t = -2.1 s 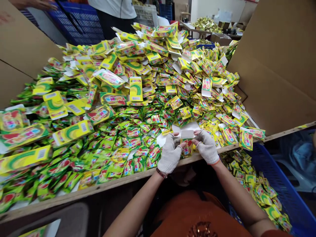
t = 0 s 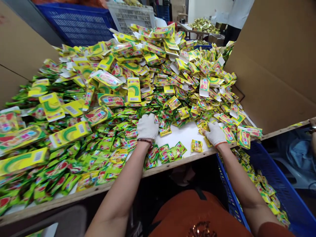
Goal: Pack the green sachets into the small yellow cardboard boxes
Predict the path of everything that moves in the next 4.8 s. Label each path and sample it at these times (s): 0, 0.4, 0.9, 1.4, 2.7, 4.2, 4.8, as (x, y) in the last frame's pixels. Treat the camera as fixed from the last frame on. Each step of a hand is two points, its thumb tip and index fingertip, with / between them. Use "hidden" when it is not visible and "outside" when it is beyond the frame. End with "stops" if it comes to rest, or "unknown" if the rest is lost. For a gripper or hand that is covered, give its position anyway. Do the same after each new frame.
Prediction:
small yellow cardboard box: (134, 90) (134, 90) (134, 90) (134, 90) (170, 117) (179, 144) (185, 143)
bunch of green sachets: hidden (200, 131) (191, 137) (181, 137) (188, 137) (189, 140) hidden
left hand: (158, 121)/(154, 119) (157, 119)/(154, 116) (164, 131)/(159, 132) (181, 139)/(178, 144) (171, 122)/(161, 111) (179, 150)/(179, 138) (185, 144)/(184, 135)
right hand: (204, 131)/(206, 127) (202, 131)/(200, 130) (190, 136)/(190, 135) (184, 139)/(184, 136) (185, 136)/(185, 133) (191, 139)/(188, 136) (191, 143)/(189, 147)

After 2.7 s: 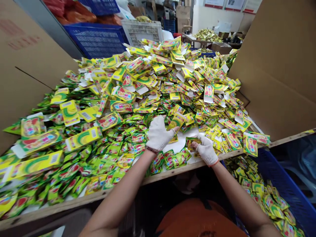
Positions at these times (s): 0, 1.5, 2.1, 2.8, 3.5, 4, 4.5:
small yellow cardboard box: (176, 123) (185, 149) (190, 149) (191, 150) (190, 153) (241, 162) hidden
left hand: (177, 127)/(167, 116) (184, 156)/(184, 144) (190, 150)/(189, 140) (187, 144)/(184, 138) (186, 148)/(187, 148) (179, 139)/(179, 137) (170, 127)/(169, 125)
right hand: (191, 142)/(191, 139) (196, 145)/(194, 142) (196, 149)/(195, 153) (193, 141)/(193, 137) (192, 145)/(192, 149) (225, 134)/(211, 138) (189, 122)/(188, 114)

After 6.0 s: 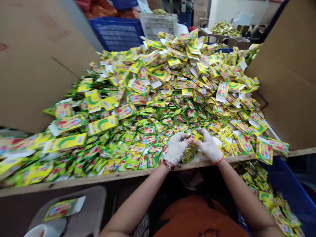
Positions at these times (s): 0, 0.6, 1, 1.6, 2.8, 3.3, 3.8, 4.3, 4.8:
small yellow cardboard box: (125, 111) (125, 108) (151, 123) (187, 143) (195, 142) (197, 149) (195, 150) (196, 152) (309, 212)
bunch of green sachets: (195, 137) (192, 146) (197, 141) (198, 143) hidden hidden hidden hidden hidden
left hand: (194, 139)/(190, 140) (135, 114)/(125, 101) unknown
right hand: (193, 140)/(195, 133) (191, 146)/(190, 142) (192, 143)/(191, 139) (197, 143)/(198, 143) (198, 145)/(199, 149) (201, 142)/(199, 141) (198, 140)/(195, 142) (197, 148)/(196, 150) (229, 128)/(218, 131)

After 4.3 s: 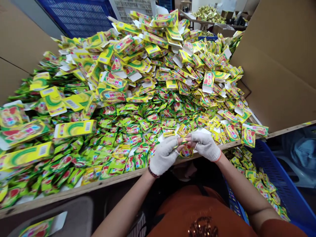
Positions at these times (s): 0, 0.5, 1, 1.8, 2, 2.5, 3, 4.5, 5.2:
small yellow cardboard box: (186, 146) (286, 186) hidden hidden hidden hidden hidden hidden hidden
small yellow cardboard box: (75, 129) (75, 129) (75, 129) (75, 129) (75, 129) (78, 129) (158, 132) (181, 140) (184, 139)
bunch of green sachets: hidden hidden (202, 122) (184, 132) (184, 132) (184, 136) (178, 136) (190, 137) hidden
left hand: (182, 145)/(185, 141) (166, 125)/(168, 126) (165, 122)/(162, 124) (183, 133)/(179, 131) (185, 136)/(183, 133) (85, 132)/(82, 123) (162, 131)/(162, 125) (179, 144)/(179, 134) (186, 142)/(183, 132)
right hand: (187, 143)/(186, 145) (217, 119)/(207, 123) (204, 121)/(206, 122) (186, 129)/(192, 132) (184, 134)/(185, 128) (184, 133)/(183, 131) (179, 133)/(178, 129) (190, 134)/(195, 138) (185, 144)/(188, 147)

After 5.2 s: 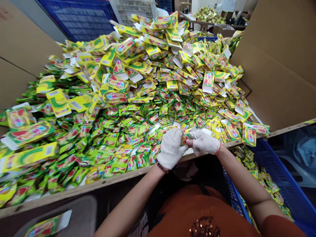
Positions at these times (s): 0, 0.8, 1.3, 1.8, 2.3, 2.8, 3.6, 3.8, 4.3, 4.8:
small yellow cardboard box: (185, 138) (186, 141) (185, 143) (185, 143) (187, 142) (186, 143) (187, 141) (195, 141) (290, 207) (290, 207)
bunch of green sachets: hidden hidden hidden hidden hidden hidden hidden hidden (189, 127) (193, 132)
left hand: (187, 141)/(183, 131) (185, 138)/(184, 133) (185, 142)/(181, 130) (184, 142)/(186, 136) (187, 142)/(183, 134) (184, 137)/(183, 137) (187, 141)/(186, 137) (184, 133)/(183, 126) (185, 131)/(186, 124) (178, 127)/(176, 132)
right hand: (186, 143)/(189, 145) (190, 132)/(190, 127) (187, 136)/(185, 138) (190, 144)/(183, 140) (191, 139)/(187, 134) (189, 138)/(186, 137) (187, 139)/(187, 133) (198, 136)/(198, 135) (191, 127)/(188, 125) (194, 132)/(195, 131)

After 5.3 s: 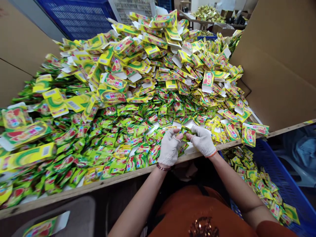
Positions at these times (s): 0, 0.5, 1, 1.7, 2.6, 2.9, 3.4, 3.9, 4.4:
small yellow cardboard box: (138, 99) (138, 99) (138, 96) (142, 92) (178, 140) (180, 139) (182, 137) (186, 142) (184, 145)
bunch of green sachets: (186, 134) (194, 132) (190, 134) (190, 135) (189, 139) (190, 137) hidden hidden hidden
left hand: (183, 134)/(178, 132) (177, 121)/(178, 121) (143, 104)/(143, 98) (138, 98)/(140, 91) (175, 145)/(179, 133) (176, 144)/(181, 132) (180, 144)/(181, 129) (188, 141)/(187, 137) (186, 144)/(178, 135)
right hand: (187, 135)/(190, 137) (191, 131)/(191, 130) (191, 134)/(189, 132) (190, 134)/(189, 132) (188, 137)/(189, 139) (190, 135)/(189, 135) (190, 138)/(187, 133) (193, 140)/(187, 143) (188, 139)/(187, 134)

